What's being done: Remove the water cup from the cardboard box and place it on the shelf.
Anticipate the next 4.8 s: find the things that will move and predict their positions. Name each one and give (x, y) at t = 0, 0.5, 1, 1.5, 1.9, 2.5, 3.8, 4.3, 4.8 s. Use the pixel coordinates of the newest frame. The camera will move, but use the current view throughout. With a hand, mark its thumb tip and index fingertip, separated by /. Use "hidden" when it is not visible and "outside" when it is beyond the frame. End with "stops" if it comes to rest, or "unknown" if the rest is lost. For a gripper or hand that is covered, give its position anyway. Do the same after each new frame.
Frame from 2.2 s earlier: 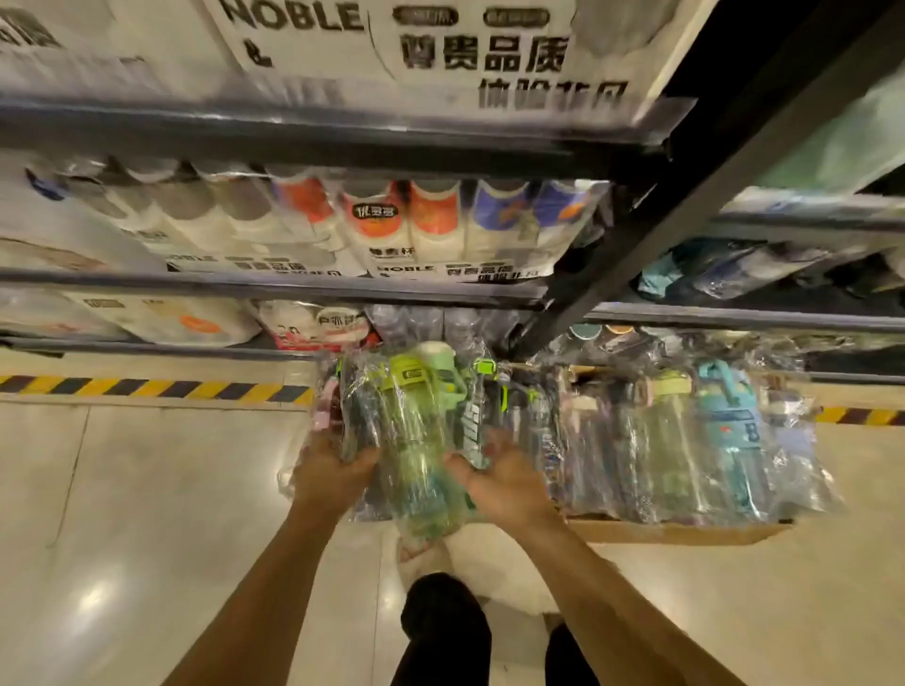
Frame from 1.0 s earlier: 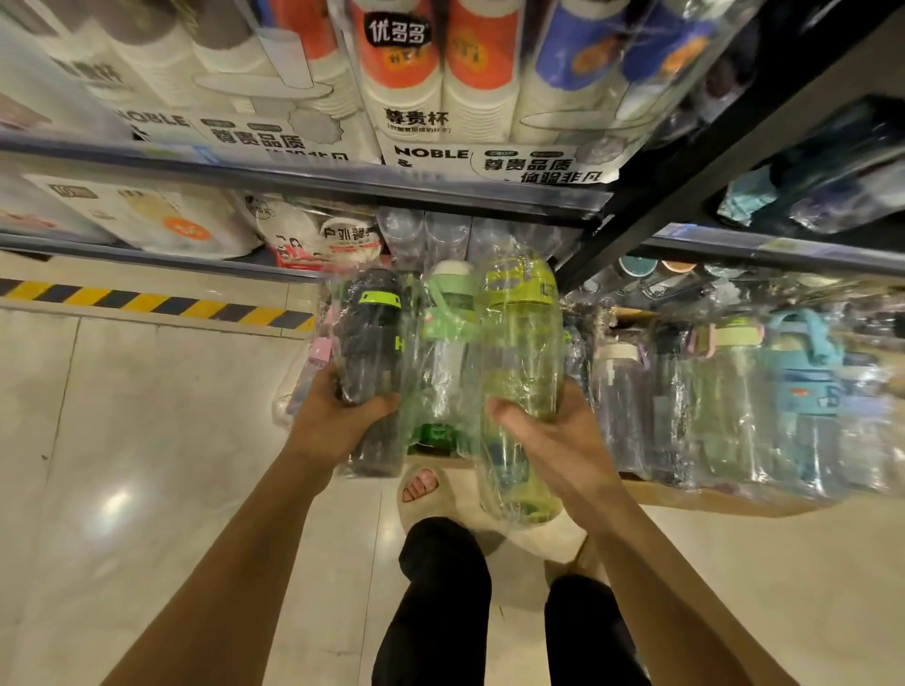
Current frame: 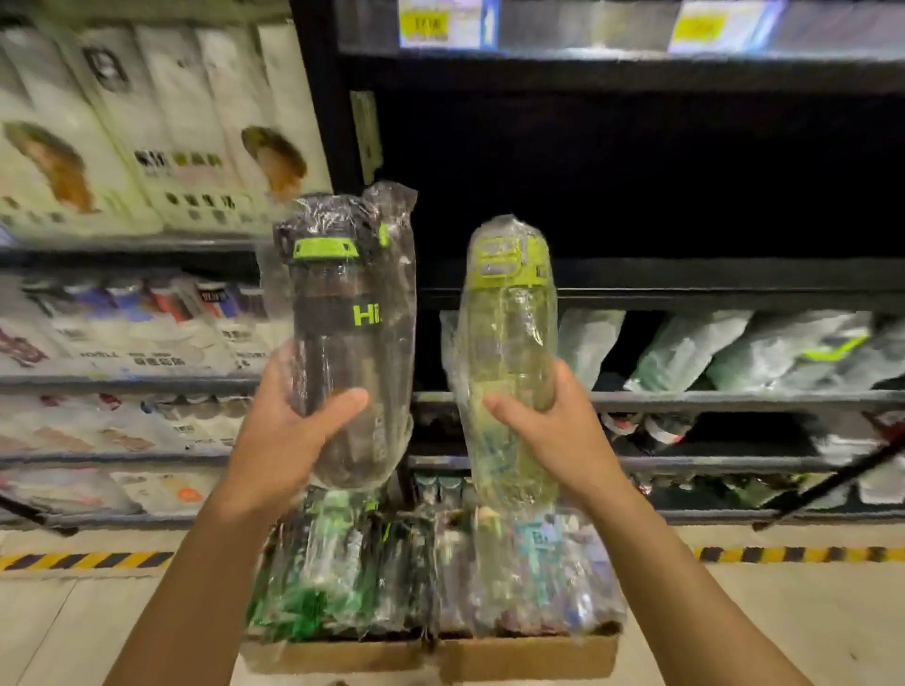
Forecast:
wrapped dark grey 'Hi' bottle: (344, 347) outside outside outside outside outside outside stops
wrapped yellow-green bottle: (509, 365) outside outside outside outside outside outside stops
left hand: (357, 396)/(307, 327) outside outside outside outside outside outside (381, 281)/(340, 234) (230, 442)/(208, 436)
right hand: (489, 394)/(511, 359) (674, 24)/outside outside outside outside outside outside (470, 272)/(497, 215) (323, 436)/(359, 404)

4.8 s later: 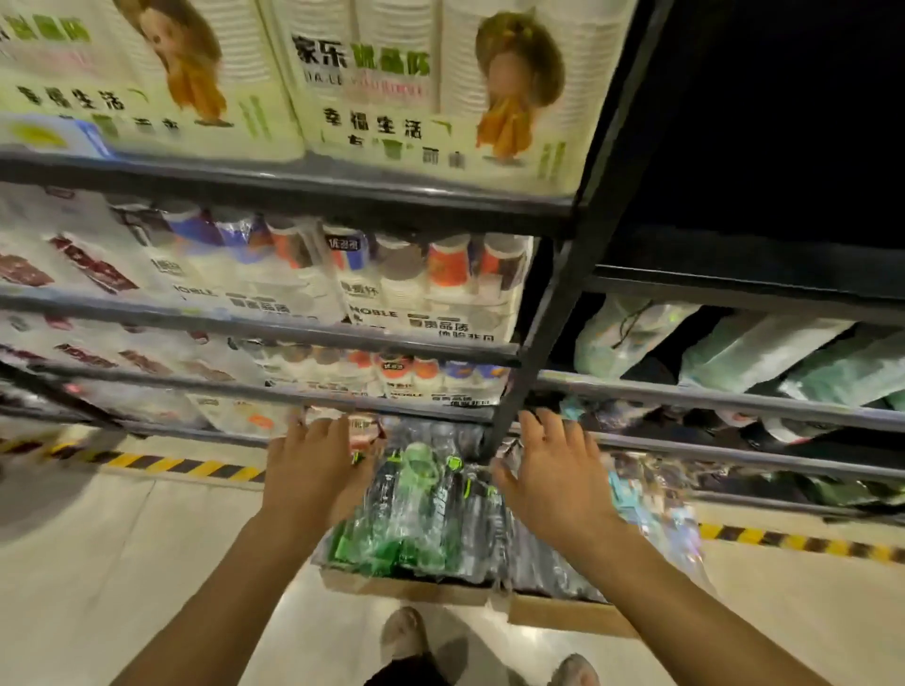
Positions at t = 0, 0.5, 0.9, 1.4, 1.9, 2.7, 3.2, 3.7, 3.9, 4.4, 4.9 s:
wrapped mint-green bottle with white cap and handle: (413, 495) (413, 495) (413, 495) (414, 489) (397, 494) (409, 500) (563, 462) outside outside hidden outside
wrapped black-green sport bottle: (444, 506) (444, 506) (444, 506) (444, 506) (440, 508) (477, 523) (704, 507) outside outside hidden outside
left hand: (376, 443)/(341, 424) (402, 492)/(373, 472) (427, 506)/(391, 489) (425, 513)/(395, 500) (407, 516)/(388, 503) (419, 530)/(397, 503) (585, 513)/(528, 472) outside outside unknown
right hand: (491, 454)/(522, 413) (436, 505)/(470, 478) (436, 510)/(461, 501) (445, 503)/(450, 510) (415, 522)/(463, 506) (459, 531)/(493, 512) (672, 528)/(693, 472) outside outside unknown

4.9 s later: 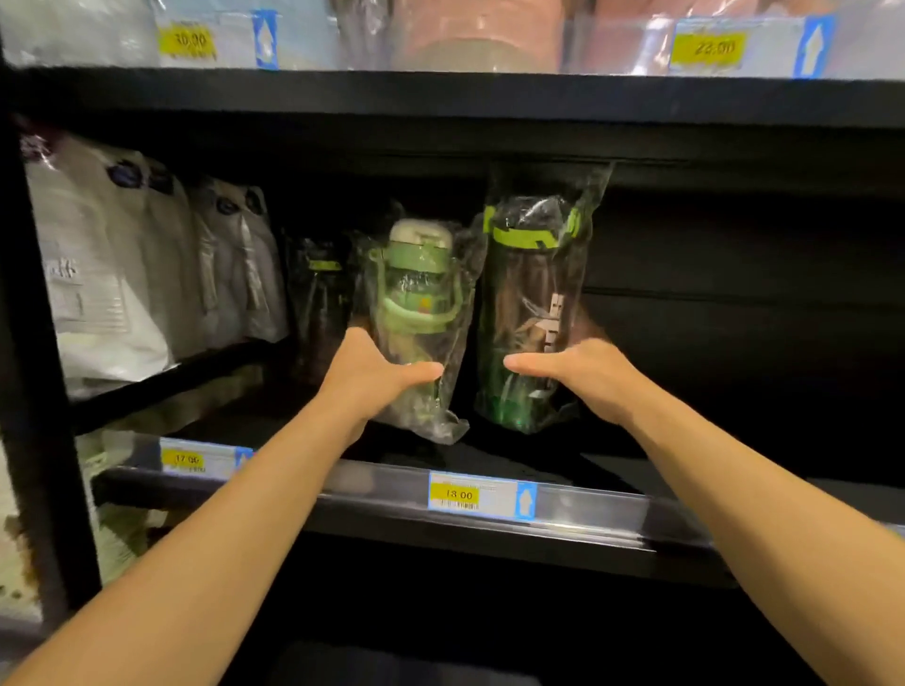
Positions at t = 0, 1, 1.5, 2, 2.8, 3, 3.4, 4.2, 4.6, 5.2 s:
wrapped mint-green bottle with white cap and handle: (419, 325) (448, 318) (452, 325) stops
left hand: (444, 366)/(398, 348) (469, 345)/(421, 327) (473, 354)/(415, 334) (441, 379)/(405, 378) outside outside outside outside outside outside
right hand: (504, 366)/(509, 343) (498, 342)/(517, 314) (494, 346)/(528, 321) (504, 381)/(541, 366) outside outside outside outside outside outside

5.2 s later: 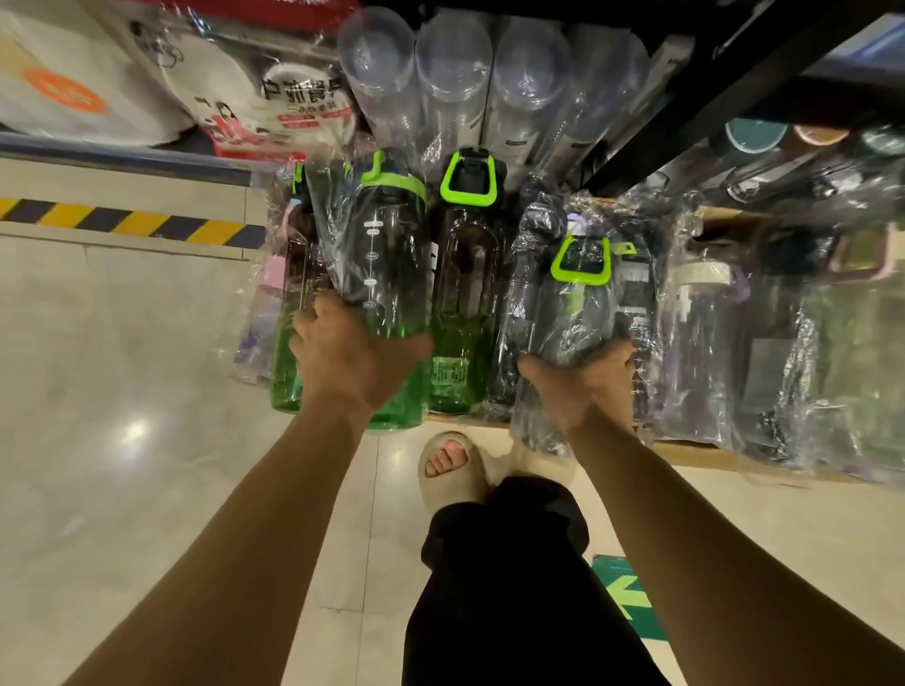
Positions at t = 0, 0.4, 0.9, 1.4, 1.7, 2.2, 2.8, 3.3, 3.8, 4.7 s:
wrapped black-green bottle with measuring marks: (386, 294) (405, 338) hidden hidden hidden hidden hidden hidden hidden hidden
wrapped clear bottle with lime loop: (568, 339) (635, 370) hidden hidden hidden hidden hidden hidden hidden hidden
left hand: (431, 338)/(347, 302) (461, 426)/(369, 343) unknown
right hand: (518, 358)/(599, 336) (563, 398)/(647, 364) unknown

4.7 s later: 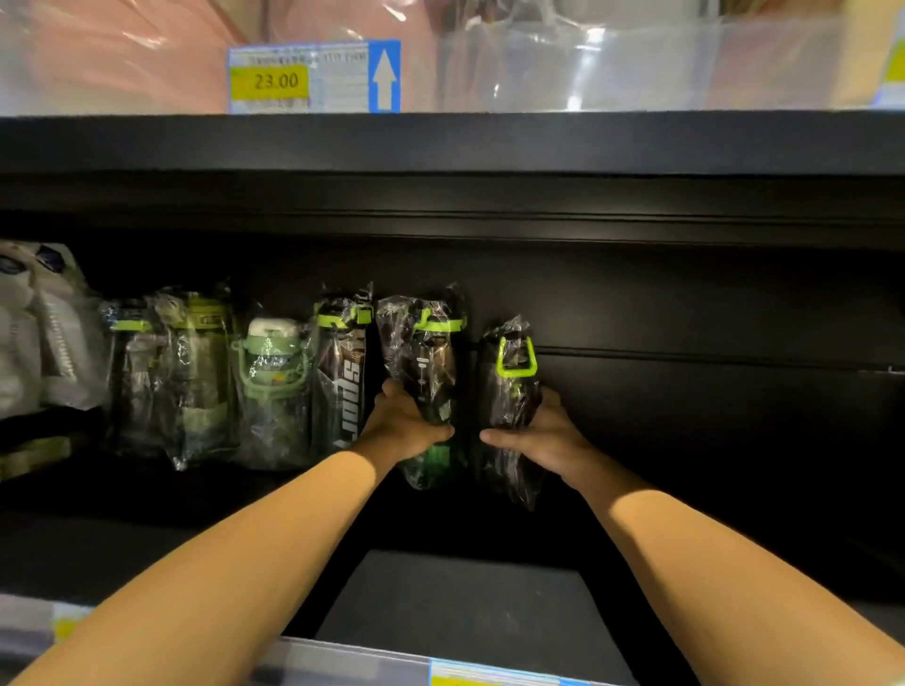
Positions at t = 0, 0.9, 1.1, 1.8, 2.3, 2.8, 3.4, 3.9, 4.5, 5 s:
left hand: (453, 426)/(398, 389) outside/(47, 625) outside unknown
right hand: (478, 437)/(530, 393) outside/(325, 627) outside unknown

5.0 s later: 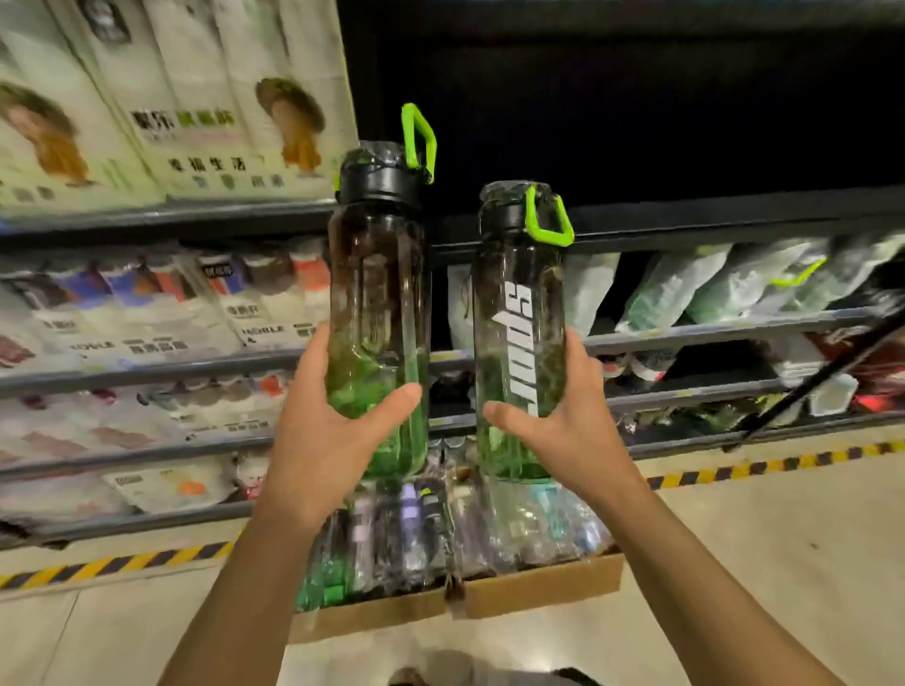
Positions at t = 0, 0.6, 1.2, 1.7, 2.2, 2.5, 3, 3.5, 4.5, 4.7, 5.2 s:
unwrapped black-green bottle with lime loop: (379, 311) outside outside outside outside outside outside outside outside stops
unwrapped black-green sport bottle with lime loop: (520, 332) outside outside outside outside outside outside outside outside stops
left hand: (421, 392)/(337, 311) outside outside outside outside outside outside outside outside outside outside
right hand: (481, 401)/(559, 315) outside outside outside outside outside outside outside outside outside outside

